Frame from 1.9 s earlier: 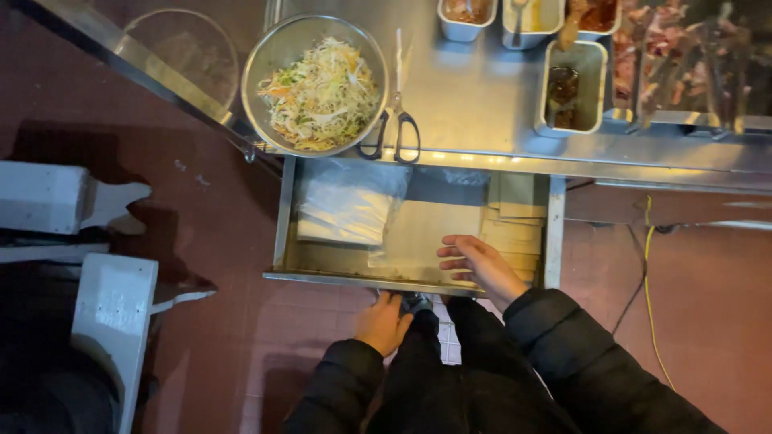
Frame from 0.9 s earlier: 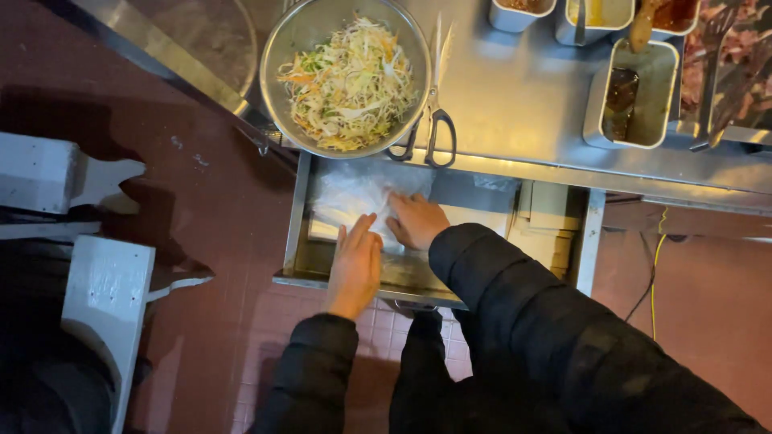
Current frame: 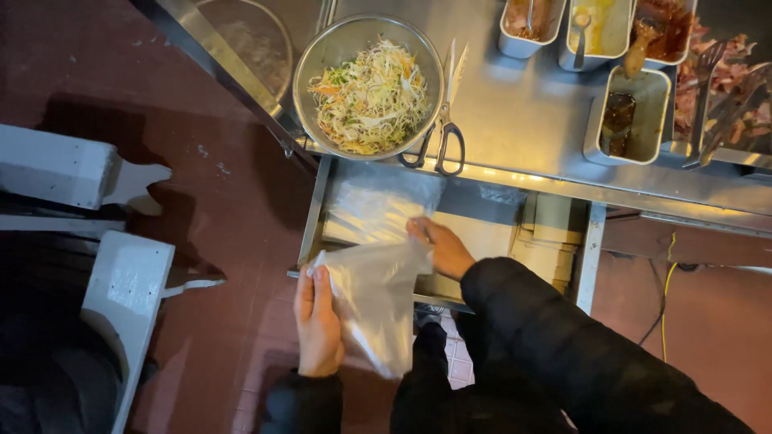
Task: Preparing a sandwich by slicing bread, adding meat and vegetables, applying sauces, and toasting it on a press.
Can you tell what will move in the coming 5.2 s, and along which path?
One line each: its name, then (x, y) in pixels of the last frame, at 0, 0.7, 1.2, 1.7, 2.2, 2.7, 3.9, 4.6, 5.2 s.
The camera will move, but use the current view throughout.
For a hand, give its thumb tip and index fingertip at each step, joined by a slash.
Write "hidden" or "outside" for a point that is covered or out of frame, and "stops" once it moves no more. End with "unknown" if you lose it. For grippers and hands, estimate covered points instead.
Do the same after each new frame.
single clear plastic bag: (374, 295) (464, 287) (546, 263) (548, 312) (592, 322) (675, 412) (671, 378) (609, 297) (513, 252)
left hand: (320, 274)/(324, 262) (461, 294)/(447, 281) (405, 270)/(394, 237) (385, 196)/(378, 198) (401, 212)/(392, 184) (625, 369)/(603, 361) (643, 374)/(611, 363) (562, 295)/(626, 235) (447, 250)/(459, 198)
right hand: (410, 224)/(406, 227) (483, 263)/(477, 268) (576, 264)/(563, 272) (579, 309)/(581, 297) (609, 302)/(599, 307) (716, 373)/(699, 393) (606, 370)/(613, 330) (589, 260)/(605, 252) (558, 267)/(575, 249)

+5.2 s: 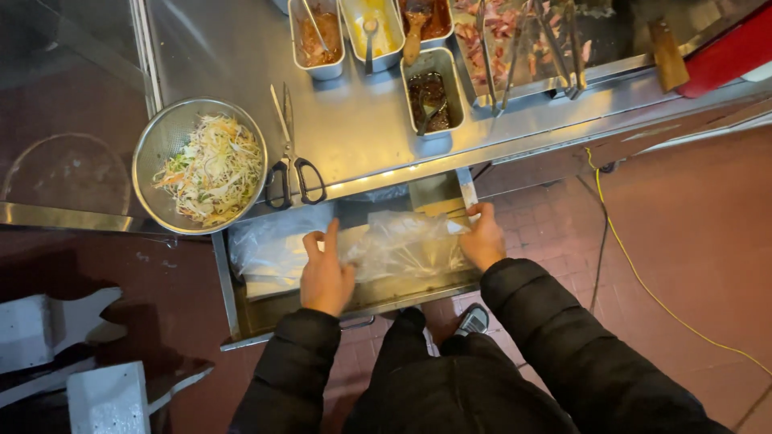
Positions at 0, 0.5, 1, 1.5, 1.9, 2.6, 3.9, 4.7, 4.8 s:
single clear plastic bag: (404, 247) (388, 244) (383, 235) (380, 231) (409, 241) hidden hidden hidden hidden
brown paper sandwich sleeve: (443, 239) (443, 239) (434, 238) (437, 223) (512, 261) outside outside outside outside
left hand: (347, 271)/(337, 223) (399, 255)/(387, 247) (377, 232)/(373, 215) (386, 265)/(376, 258) (494, 302)/(516, 282) outside outside outside outside
right hand: (462, 237)/(470, 215) (403, 256)/(410, 240) (437, 213)/(433, 204) (449, 216)/(446, 213) (540, 304)/(529, 294) outside outside outside outside

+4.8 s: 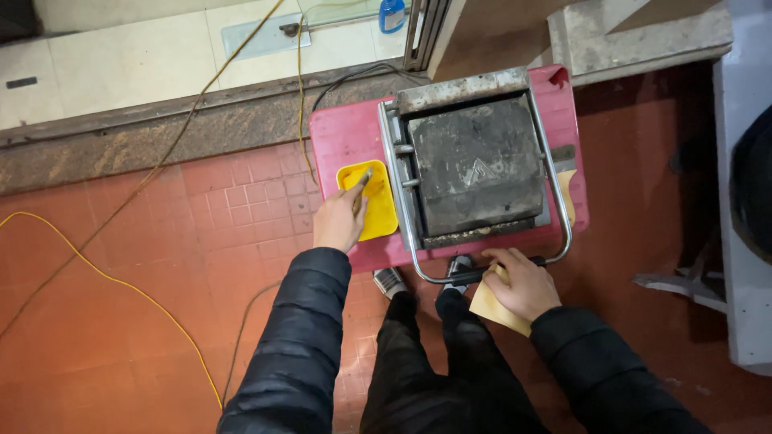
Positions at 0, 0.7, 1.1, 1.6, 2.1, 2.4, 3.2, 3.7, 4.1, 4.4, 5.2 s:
left hand: (367, 203)/(369, 184) (366, 212)/(369, 193) (363, 197)/(363, 186) (365, 200)/(366, 190) (368, 200)/(368, 189) (371, 204)/(369, 192) (376, 203)/(374, 194) (369, 206)/(367, 201) (370, 203)/(367, 197) stops

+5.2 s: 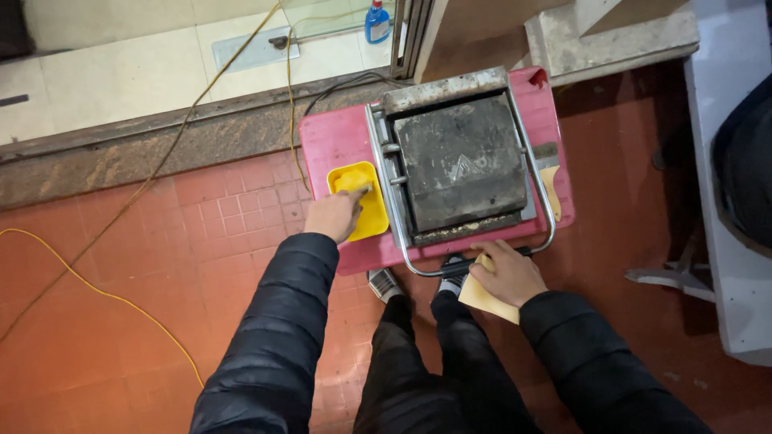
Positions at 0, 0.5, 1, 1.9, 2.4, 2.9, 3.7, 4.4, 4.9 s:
brown paper sandwich sleeve: (489, 292) (491, 292) (492, 289) (520, 282) (581, 181) (542, 58) (545, 61) (553, 69) (586, 221)
butter brush with dark wooden handle: (356, 194) (351, 195) (350, 194) (301, 242) (361, 273) (453, 163) (458, 191) (449, 184) (348, 281)
sandwich press lid with handle: (461, 164) (461, 164) (461, 164) (462, 164) (474, 117) (454, 67) (451, 74) (455, 79) (481, 124)
left hand: (359, 209)/(361, 196) (358, 210)/(360, 196) (359, 208)/(361, 194) (291, 264)/(288, 251) (360, 292)/(354, 276) (459, 183)/(462, 182) (460, 190)/(453, 198) (442, 200)/(449, 199) (358, 294)/(360, 271)
right hand: (471, 268)/(472, 247) (476, 272)/(473, 250) (476, 268)/(474, 247) (492, 261)/(501, 256) (531, 160)/(555, 143) (510, 12)/outside (512, 18)/outside (519, 28)/outside (538, 196)/(553, 175)

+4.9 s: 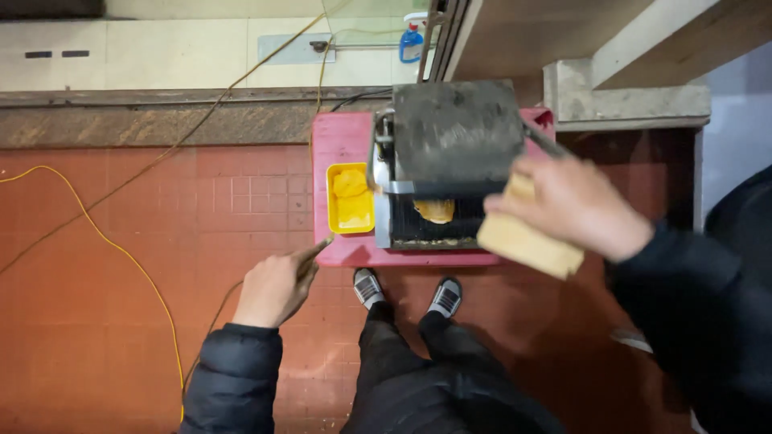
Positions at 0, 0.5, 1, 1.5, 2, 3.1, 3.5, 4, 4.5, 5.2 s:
brown paper sandwich sleeve: (528, 235) (480, 301) (450, 310) stops
butter brush with dark wooden handle: (311, 253) (306, 223) (323, 208) (342, 193) (344, 174) (344, 187) (349, 185) (348, 180) (353, 195) (351, 189)
sandwich press lid with handle: (458, 135) (447, 177) stops
left hand: (317, 266)/(325, 247) (310, 244)/(315, 227) (325, 228)/(331, 208) (345, 203)/(347, 200) (349, 190)/(351, 181) (347, 203)/(349, 191) (351, 204)/(356, 184) (354, 193)/(354, 190) (355, 203)/(357, 196) (351, 199)/(352, 194)
right hand: (487, 203)/(510, 191) (452, 287)/(474, 273) (436, 300)/(441, 256) (429, 293)/(441, 257) stops

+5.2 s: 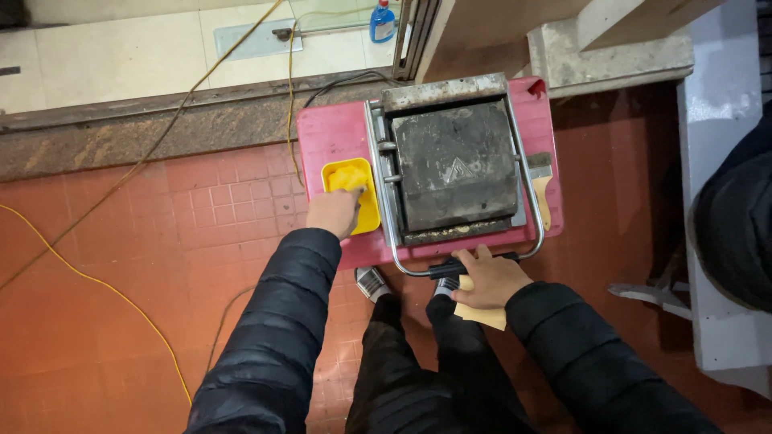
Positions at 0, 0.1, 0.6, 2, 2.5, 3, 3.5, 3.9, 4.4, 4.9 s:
butter brush with dark wooden handle: (355, 194) (351, 184) (356, 199) (350, 183) (352, 192) (357, 200) (353, 190) (350, 186) (344, 179) (344, 181)

